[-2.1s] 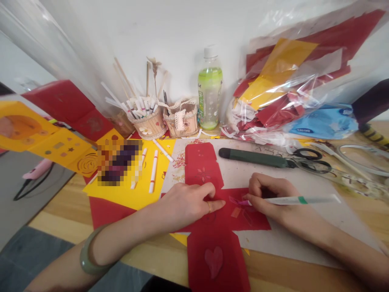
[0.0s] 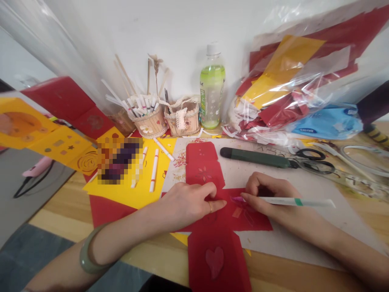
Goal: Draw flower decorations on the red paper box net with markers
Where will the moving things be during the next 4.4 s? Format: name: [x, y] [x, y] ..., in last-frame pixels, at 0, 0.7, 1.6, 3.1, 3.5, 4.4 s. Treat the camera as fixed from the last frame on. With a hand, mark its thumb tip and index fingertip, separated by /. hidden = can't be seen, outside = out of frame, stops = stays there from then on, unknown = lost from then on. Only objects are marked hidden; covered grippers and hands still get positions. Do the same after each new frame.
white marker with pink tip and green band: [284, 201] [283, 201] [283, 200] [293, 200] [292, 200] [285, 201]
right hand: [242, 193]/[258, 201] [241, 192]/[256, 202] [241, 192]/[255, 201] [248, 193]/[266, 201] [248, 193]/[266, 201] [243, 193]/[259, 202]

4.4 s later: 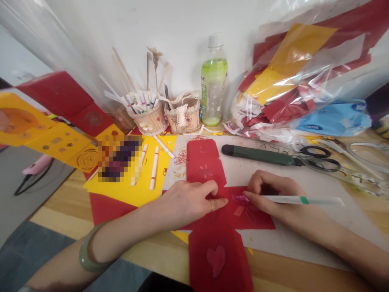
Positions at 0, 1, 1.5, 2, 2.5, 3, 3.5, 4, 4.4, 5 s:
white marker with pink tip and green band: [289, 200] [294, 197] [296, 198] [296, 198] [290, 198] [291, 198] [290, 199] [293, 199] [297, 199] [297, 200]

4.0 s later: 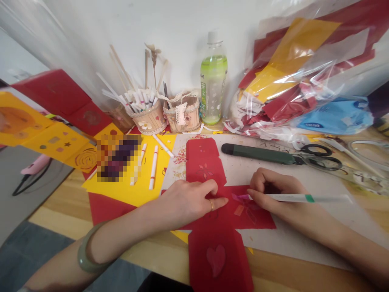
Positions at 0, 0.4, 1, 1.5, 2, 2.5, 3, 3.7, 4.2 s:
white marker with pink tip and green band: [294, 198] [299, 198] [298, 199] [291, 199] [296, 198] [298, 200] [339, 175] outside [332, 224]
left hand: [221, 205]/[222, 199] [223, 204]/[221, 199] [224, 204]/[219, 198] [223, 204]/[220, 198] [223, 204]/[215, 197] [221, 203]/[223, 199] [167, 161]/[191, 145] outside outside
right hand: [248, 189]/[265, 199] [250, 189]/[270, 198] [248, 190]/[267, 199] [247, 191]/[263, 200] [249, 190]/[266, 200] [249, 192]/[270, 201] [292, 155]/[297, 174] outside/[386, 240] [275, 206]/[296, 225]

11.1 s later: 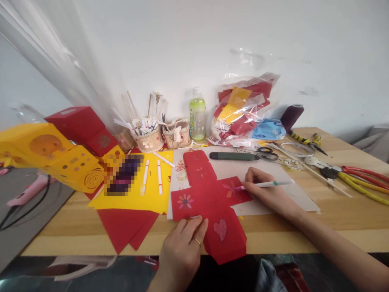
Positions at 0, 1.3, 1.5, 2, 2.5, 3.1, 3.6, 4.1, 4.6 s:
white marker with pink tip and green band: [265, 184] [284, 178] [269, 186] [265, 188] stops
left hand: [195, 231]/[208, 221] [181, 238]/[198, 225] [185, 249]/[202, 240] [189, 256]/[205, 240] [175, 267]/[191, 255] [165, 270]/[179, 262] [165, 274]/[181, 263] [154, 268]/[161, 268] [166, 274]/[166, 269]
right hand: [243, 183]/[254, 188] [258, 171]/[266, 177] [246, 185]/[256, 190] [243, 187]/[252, 191] stops

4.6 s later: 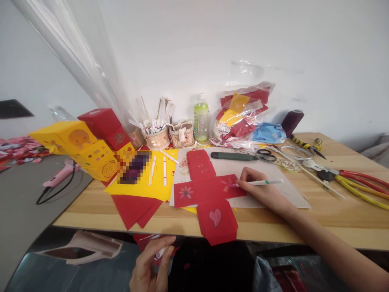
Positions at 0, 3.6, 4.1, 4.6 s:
small white marker cap: [161, 252] hidden hidden [168, 200]

